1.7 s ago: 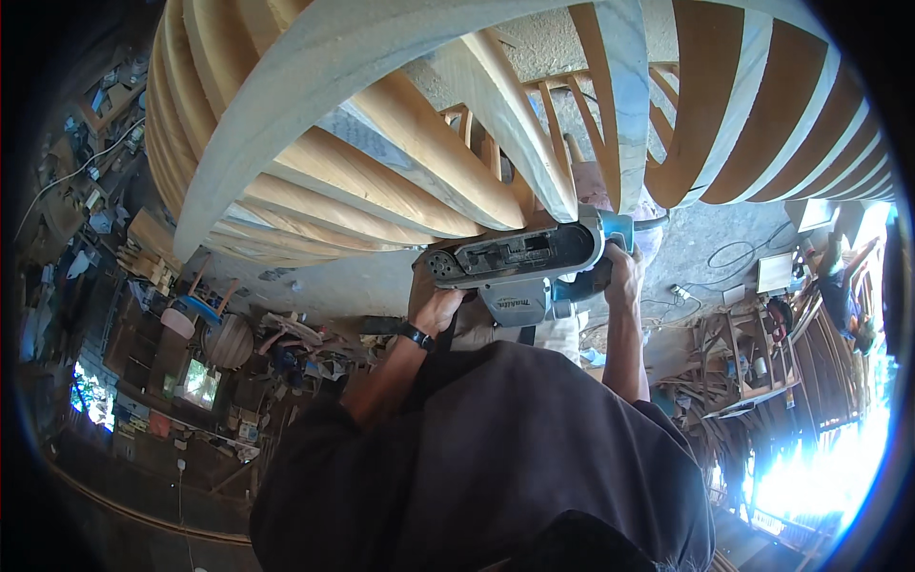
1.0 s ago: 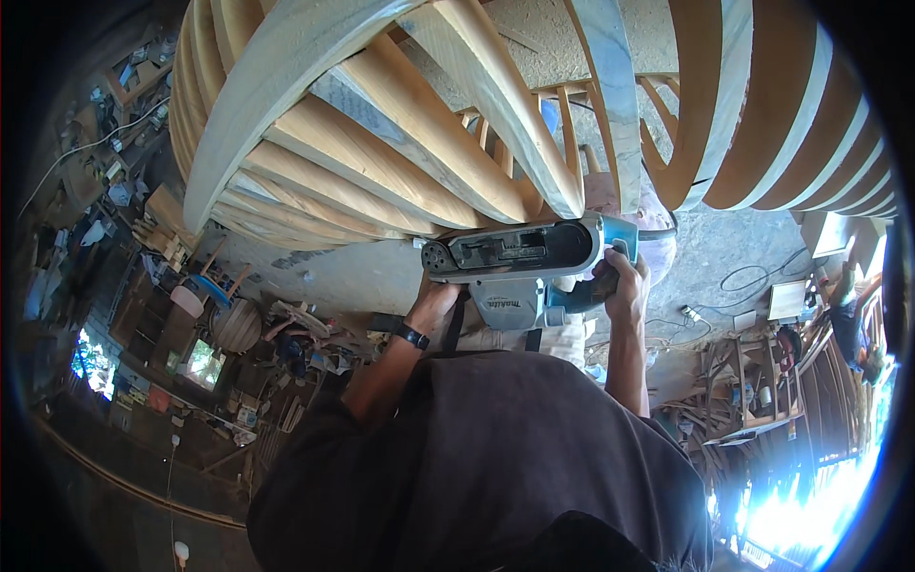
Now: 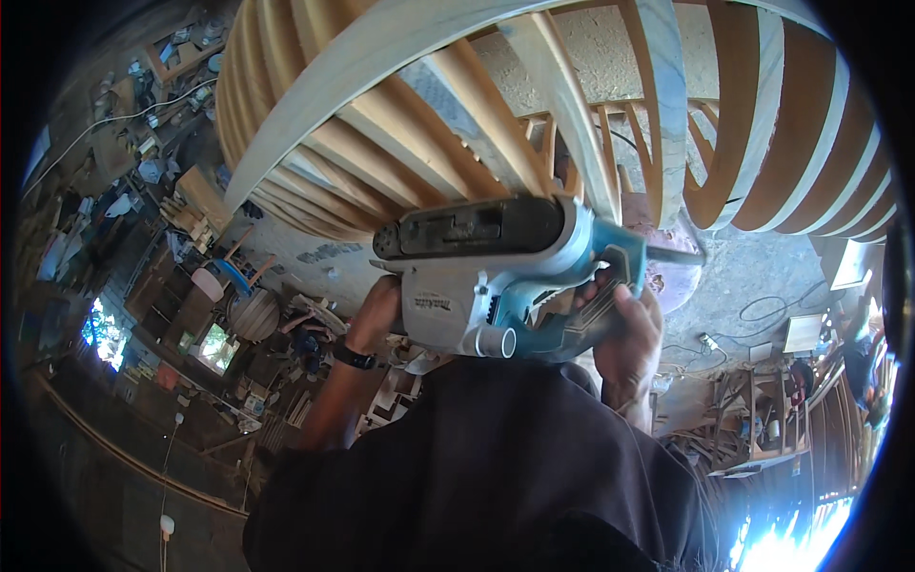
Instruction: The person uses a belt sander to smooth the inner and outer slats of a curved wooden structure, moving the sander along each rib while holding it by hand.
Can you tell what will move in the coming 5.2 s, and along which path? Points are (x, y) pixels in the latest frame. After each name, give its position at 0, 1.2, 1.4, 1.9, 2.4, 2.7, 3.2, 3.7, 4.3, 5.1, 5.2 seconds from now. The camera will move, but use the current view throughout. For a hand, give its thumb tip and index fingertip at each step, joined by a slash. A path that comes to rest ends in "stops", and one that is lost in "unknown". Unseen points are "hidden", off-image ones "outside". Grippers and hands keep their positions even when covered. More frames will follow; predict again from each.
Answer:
teal and silver belt sander: (512, 277) (546, 277) (524, 277) (458, 264) (380, 227) (446, 254) (396, 221) (475, 268) (517, 268) (501, 272) (493, 274)
left hand: (414, 281)/(432, 280) (474, 281)/(487, 272) (455, 279)/(468, 276) (380, 273)/(398, 287) (305, 237)/(334, 251) (377, 265)/(387, 285) (295, 227)/(320, 248) (426, 284)/(431, 289) (469, 275)/(471, 263) (455, 278)/(460, 262) (445, 280)/(452, 267)
right hand: (629, 283)/(612, 260) (637, 270)/(636, 269) (617, 271)/(616, 261) (578, 279)/(574, 249) (550, 225)/(508, 185) (565, 268)/(554, 248) (502, 224)/(495, 217) (571, 269)/(569, 266) (588, 256)/(588, 252) (575, 261)/(573, 258) (572, 263)/(571, 263)

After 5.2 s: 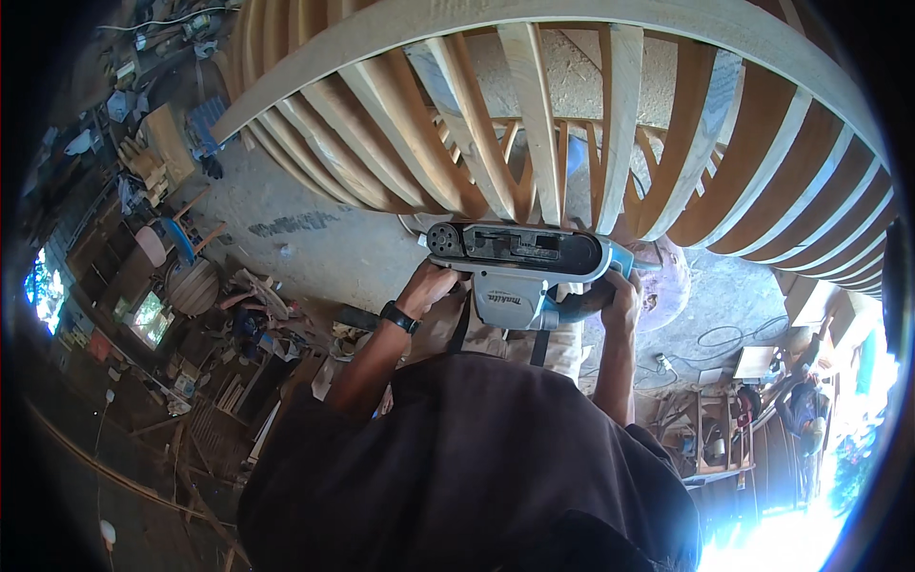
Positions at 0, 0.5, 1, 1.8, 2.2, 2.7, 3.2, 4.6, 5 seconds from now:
teal and silver belt sander: (523, 272) (517, 244) (548, 201) (541, 275) (538, 269) (536, 255) (543, 263) (544, 273) (536, 280)
left hand: (465, 271)/(471, 258) (401, 236)/(409, 257) (366, 195)/(395, 219) (482, 272)/(486, 254) (484, 264)/(482, 256) (495, 247)/(491, 239) (497, 255)/(490, 242) (480, 265)/(483, 256) (470, 264)/(477, 254)
right hand: (609, 272)/(606, 273) (664, 302)/(655, 252) (717, 281)/(745, 247) (620, 283)/(611, 289) (614, 271)/(611, 266) (609, 250)/(604, 242) (621, 255)/(615, 248) (628, 270)/(624, 267) (636, 284)/(626, 280)

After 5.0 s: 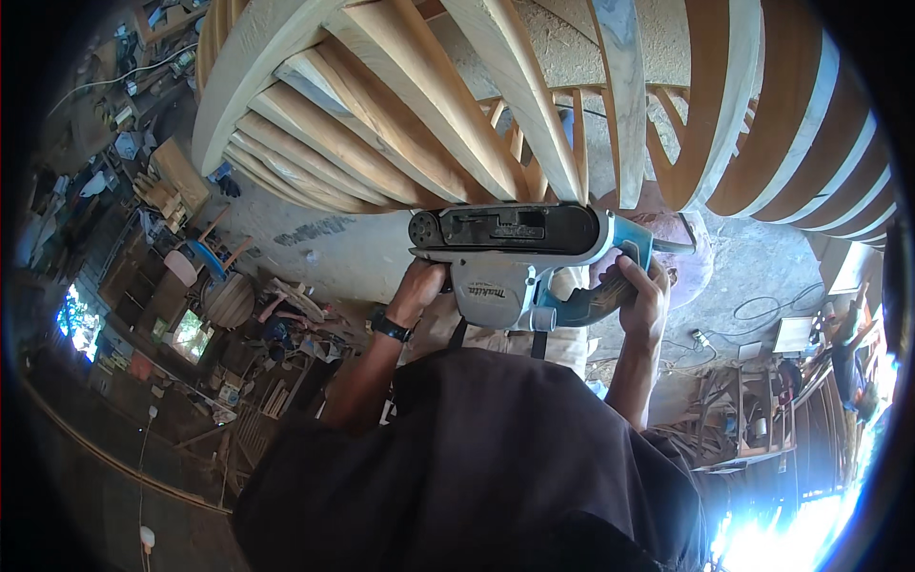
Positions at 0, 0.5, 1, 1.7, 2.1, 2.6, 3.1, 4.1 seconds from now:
teal and silver belt sander: (518, 263) (518, 263) (521, 261) (523, 246) (526, 259) (515, 261) (467, 246) (321, 178)
left hand: (451, 253)/(461, 242) (442, 263)/(456, 254) (463, 251)/(472, 239) (471, 251)/(463, 245) (471, 254)/(473, 242) (447, 265)/(455, 257) (389, 249)/(398, 268) (259, 177)/(284, 206)
right hand: (629, 258)/(619, 254) (634, 268)/(624, 256) (622, 249)/(613, 248) (612, 226)/(607, 218) (625, 247)/(619, 240) (623, 273)/(622, 246) (594, 282)/(618, 227) (486, 150)/(512, 130)

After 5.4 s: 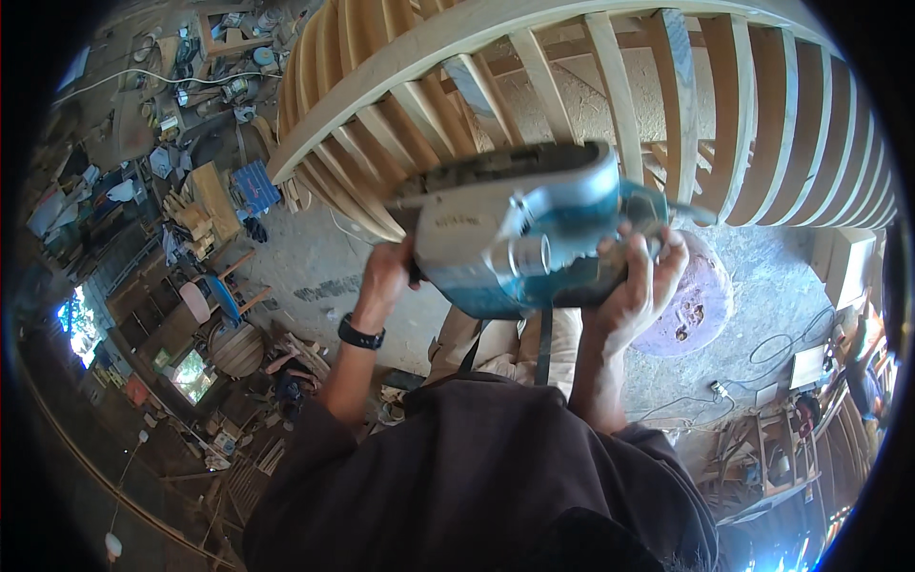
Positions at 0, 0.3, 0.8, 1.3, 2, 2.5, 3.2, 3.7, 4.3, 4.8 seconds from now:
teal and silver belt sander: (522, 232) (540, 265) (535, 253) (530, 255) (429, 167) (507, 264) (519, 282) (523, 280) (523, 283) (516, 287)
left hand: (410, 241)/(427, 257) (448, 272)/(460, 292) (428, 264)/(441, 272) (429, 257)/(444, 289) (323, 202)/(333, 200) (421, 280)/(435, 287) (468, 298)/(475, 294) (485, 290)/(493, 283) (483, 297)/(489, 293) (473, 305)/(477, 301)
right hand: (643, 240)/(664, 227) (645, 273)/(662, 264) (638, 275)/(657, 266) (630, 291)/(654, 261) (497, 173)/(542, 149) (593, 283)/(617, 281) (591, 272)/(590, 273) (591, 267)/(589, 263) (595, 271)/(593, 269) (592, 272)/(587, 275)

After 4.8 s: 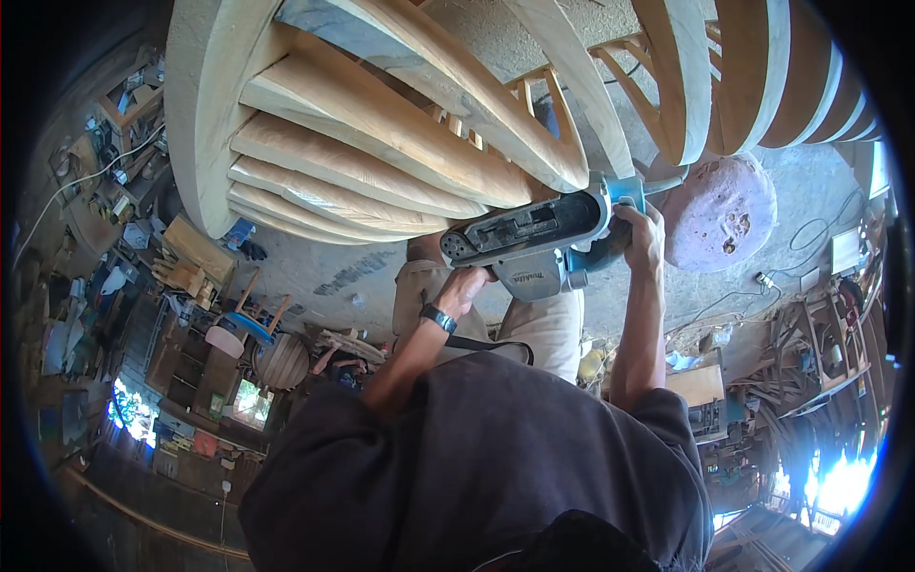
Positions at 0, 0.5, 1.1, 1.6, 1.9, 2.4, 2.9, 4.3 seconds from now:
teal and silver belt sander: (538, 243) (502, 266) (529, 258) (528, 267) (530, 273) (538, 270) (532, 266) (495, 279)
left hand: (495, 274)/(497, 268) (439, 281)/(451, 275) (472, 266)/(470, 259) (474, 298)/(480, 283) (469, 283)/(474, 274) (479, 278)/(483, 272) (468, 274)/(472, 268) (442, 276)/(439, 263)
right hand: (622, 207)/(616, 210) (627, 230)/(609, 231) (628, 204)/(615, 219) (632, 219)/(622, 226) (622, 232)/(613, 230) (625, 230)/(616, 228) (625, 226)/(617, 221) (568, 263)/(568, 257)

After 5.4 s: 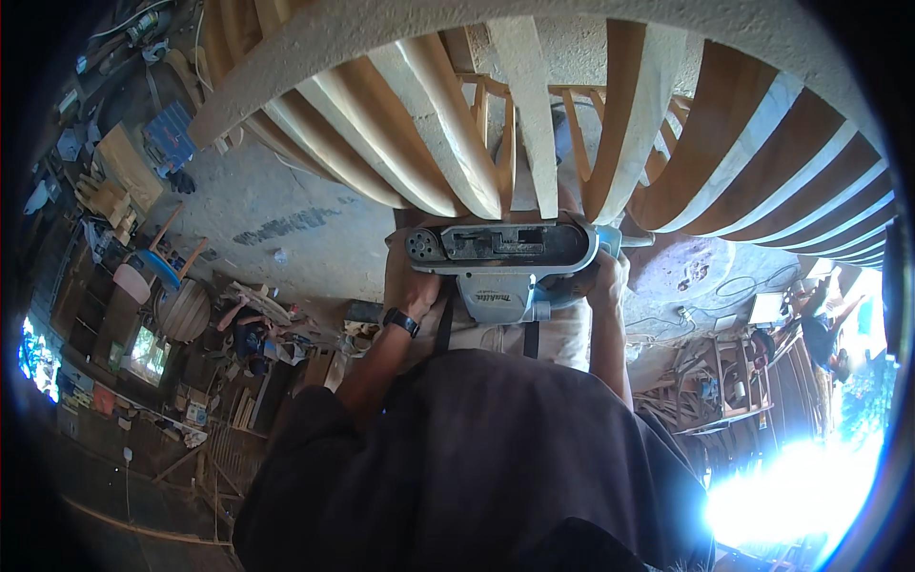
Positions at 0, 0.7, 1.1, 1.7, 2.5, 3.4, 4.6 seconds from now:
teal and silver belt sander: (506, 266) (497, 262) (491, 268) (487, 270) (484, 265) (499, 255) (481, 259)
left hand: (447, 249)/(443, 232) (441, 256)/(436, 239) (428, 258)/(426, 242) (429, 260)/(424, 239) (419, 255)/(415, 239) (443, 253)/(440, 231) (433, 256)/(418, 232)
right hand: (596, 249)/(588, 246) (581, 243)/(576, 240) (581, 259)/(575, 260) (578, 260)/(575, 256) (576, 262)/(572, 261) (580, 239)/(575, 238) (583, 235)/(565, 243)

